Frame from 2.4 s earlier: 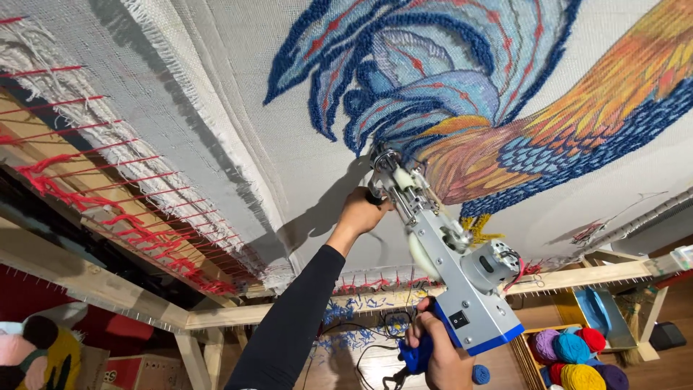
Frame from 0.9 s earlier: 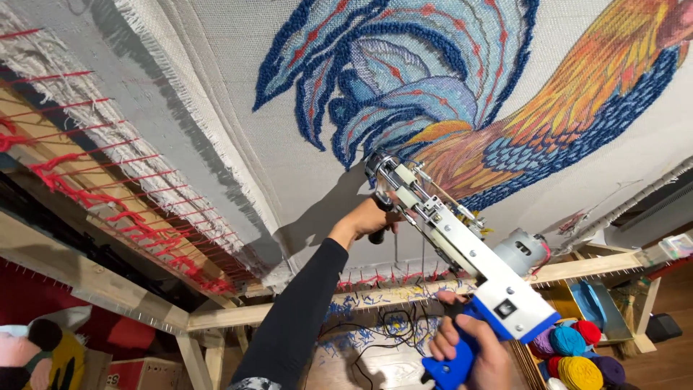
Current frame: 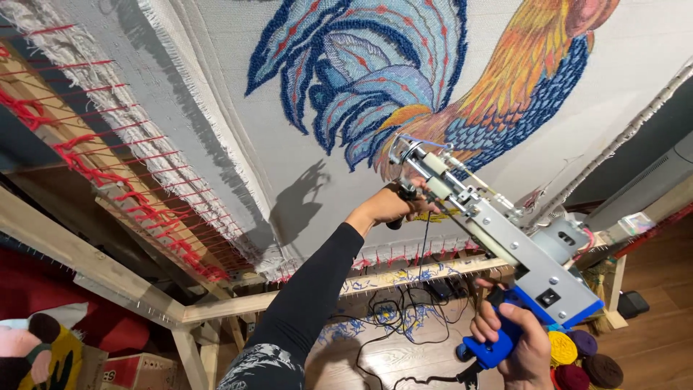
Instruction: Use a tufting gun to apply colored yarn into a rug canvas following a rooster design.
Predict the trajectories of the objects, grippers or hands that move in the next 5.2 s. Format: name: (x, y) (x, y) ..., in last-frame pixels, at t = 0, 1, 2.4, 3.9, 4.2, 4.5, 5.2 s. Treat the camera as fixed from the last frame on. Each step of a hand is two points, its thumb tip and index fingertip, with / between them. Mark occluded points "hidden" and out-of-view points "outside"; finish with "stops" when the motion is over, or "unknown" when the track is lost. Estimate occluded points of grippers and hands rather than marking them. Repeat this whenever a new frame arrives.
silver and blue tufting gun: (504, 244) (467, 249) (440, 236) (411, 215) (406, 214) (404, 215) (410, 214)
left hand: (433, 206)/(431, 197) (384, 223)/(393, 222) (369, 208)/(381, 209) (359, 178)/(362, 180) (352, 180)/(357, 185) (347, 178)/(356, 182) (359, 173)/(363, 181)
right hand: (507, 308)/(480, 283) (464, 308)/(456, 290) (435, 286)/(437, 277) (391, 255)/(383, 244) (382, 259)/(375, 251) (380, 261)/(372, 263) (388, 258)/(384, 252)

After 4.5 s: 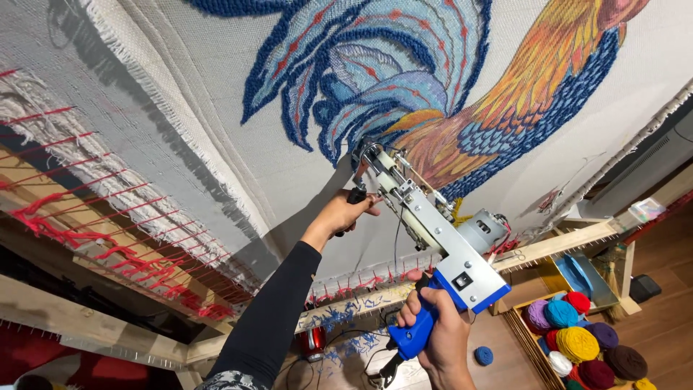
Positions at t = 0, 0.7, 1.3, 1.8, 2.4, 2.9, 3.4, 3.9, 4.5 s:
silver and blue tufting gun: (442, 235) (448, 233) (451, 228) (460, 225) (498, 234) (560, 250) (557, 254) (545, 259) (546, 270)
left hand: (372, 197)/(379, 199) (384, 190)/(385, 197) (378, 189)/(383, 194) (391, 185)/(386, 193) (422, 196)/(419, 193) (467, 207)/(469, 210) (366, 165)/(381, 166) (363, 168)/(371, 168) (401, 158)/(400, 134)
right hand: (427, 291)/(417, 293) (435, 287)/(427, 279) (439, 285)/(424, 276) (449, 281)/(435, 274) (491, 294)/(483, 295) (559, 323)/(536, 302) (562, 331)/(543, 317) (550, 334)/(539, 319) (551, 343)/(536, 329)

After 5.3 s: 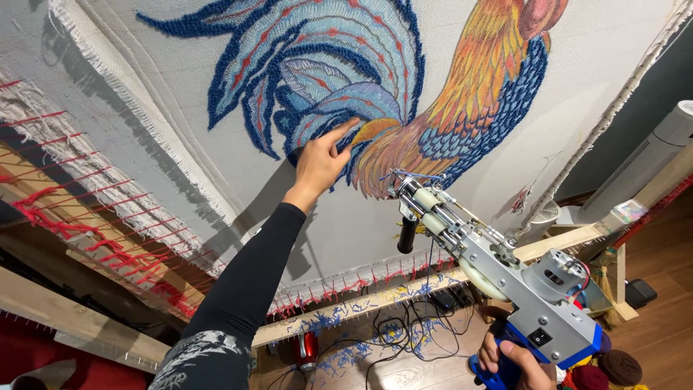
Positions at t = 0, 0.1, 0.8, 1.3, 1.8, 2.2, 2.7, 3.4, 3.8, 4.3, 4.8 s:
silver and blue tufting gun: (505, 274) (504, 274) (507, 252) (488, 248) (444, 244) (193, 219) (204, 220) (325, 246) (386, 242) (399, 255) (345, 285)
left hand: (351, 150)/(354, 117) (356, 157)/(349, 117) (419, 230)/(419, 238) (397, 236)/(404, 237) (357, 247)/(363, 251) (162, 256)/(158, 249) (169, 262)/(170, 258) (268, 255)/(271, 256) (319, 242)/(325, 240) (329, 252)/(332, 254) (283, 281)/(279, 274)
right hand: (507, 345)/(496, 314) (507, 344)/(498, 316) (534, 320)/(527, 297) (520, 314)/(514, 292) (381, 296)/(370, 273) (543, 364)/(547, 354) (622, 73)/(596, 78) (449, 246)/(433, 222) (411, 301)/(399, 289) (441, 296)/(434, 280) (346, 206)/(347, 202)

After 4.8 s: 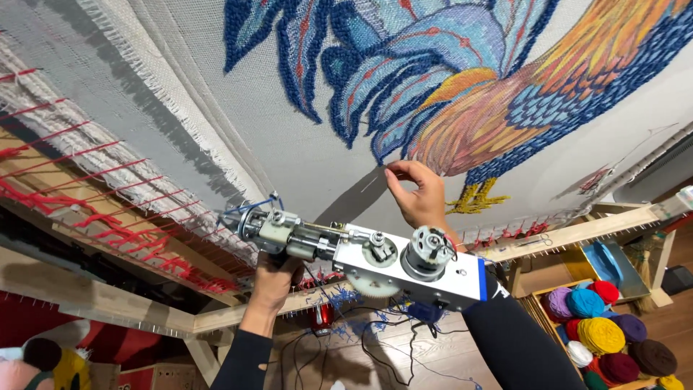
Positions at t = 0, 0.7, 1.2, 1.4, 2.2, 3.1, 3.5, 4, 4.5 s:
silver and blue tufting gun: (374, 265) (365, 271) (362, 271) (363, 272) (356, 272) (364, 269) (361, 268) (376, 252) (479, 251)
left hand: (301, 256)/(296, 247) (294, 256)/(289, 244) (290, 259)/(289, 257) (291, 260)/(288, 251) (287, 260)/(285, 253) (293, 259)/(289, 249) (291, 260)/(284, 249) (305, 249)/(303, 245) (387, 234)/(388, 221)
right hand: (389, 175)/(391, 170) (379, 164)/(385, 162) (387, 180)/(392, 175) (377, 173)/(382, 169) (379, 181)/(381, 178) (381, 160)/(385, 156) (382, 160)/(385, 157) (459, 242)/(437, 217) (493, 314)/(496, 309)

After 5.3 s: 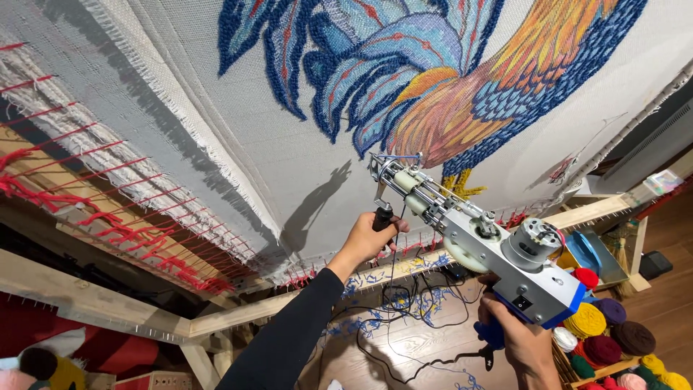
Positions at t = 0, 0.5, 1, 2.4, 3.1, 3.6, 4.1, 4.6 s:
silver and blue tufting gun: (487, 247) (481, 244) (476, 240) (480, 240) (446, 224) (438, 217) (432, 218) (432, 218)
left hand: (401, 223)/(405, 226) (400, 229)/(400, 231) (397, 226)/(401, 224) (404, 220)/(403, 222) (387, 188)/(386, 187) (388, 189)/(382, 197) (379, 189)/(374, 193) (373, 183)/(376, 183)
right hand: (486, 301)/(487, 284) (484, 300)/(486, 284) (482, 296)/(484, 288) (488, 299)/(488, 290) (450, 282)/(461, 257) (446, 273)/(453, 256) (438, 277)/(444, 262) (429, 276)/(431, 267)

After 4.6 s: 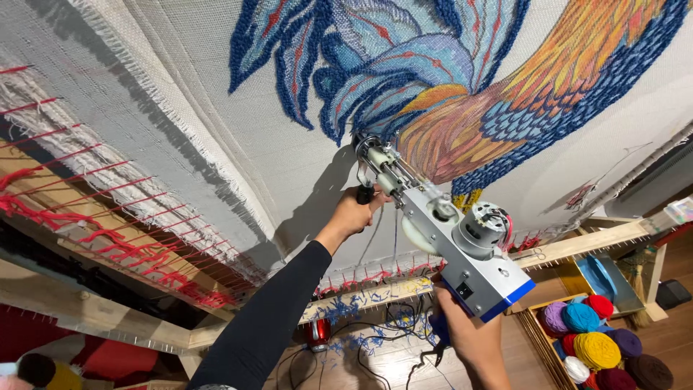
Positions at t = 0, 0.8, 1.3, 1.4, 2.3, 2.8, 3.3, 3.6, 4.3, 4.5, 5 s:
silver and blue tufting gun: (444, 233) (450, 233) (475, 240) (496, 248) (508, 268) (500, 270) (494, 274) (490, 274) (459, 258) (450, 255) (448, 253)
left hand: (385, 194)/(388, 193) (385, 190)/(385, 191) (407, 210)/(402, 185) (414, 215)/(412, 199) (425, 234)/(424, 235) (423, 241)/(419, 238) (424, 246)/(416, 247) (422, 246)/(412, 247) (406, 225)/(401, 232) (401, 221)/(395, 226) (402, 217)/(396, 223)
right hand: (439, 292)/(441, 282) (435, 289)/(432, 285) (462, 307)/(454, 291) (485, 316)/(484, 315) (500, 333)/(495, 307) (494, 335)/(490, 310) (493, 339)/(491, 313) (490, 338)/(488, 312) (468, 325)/(474, 312) (455, 313)/(462, 296) (459, 316)/(466, 300)

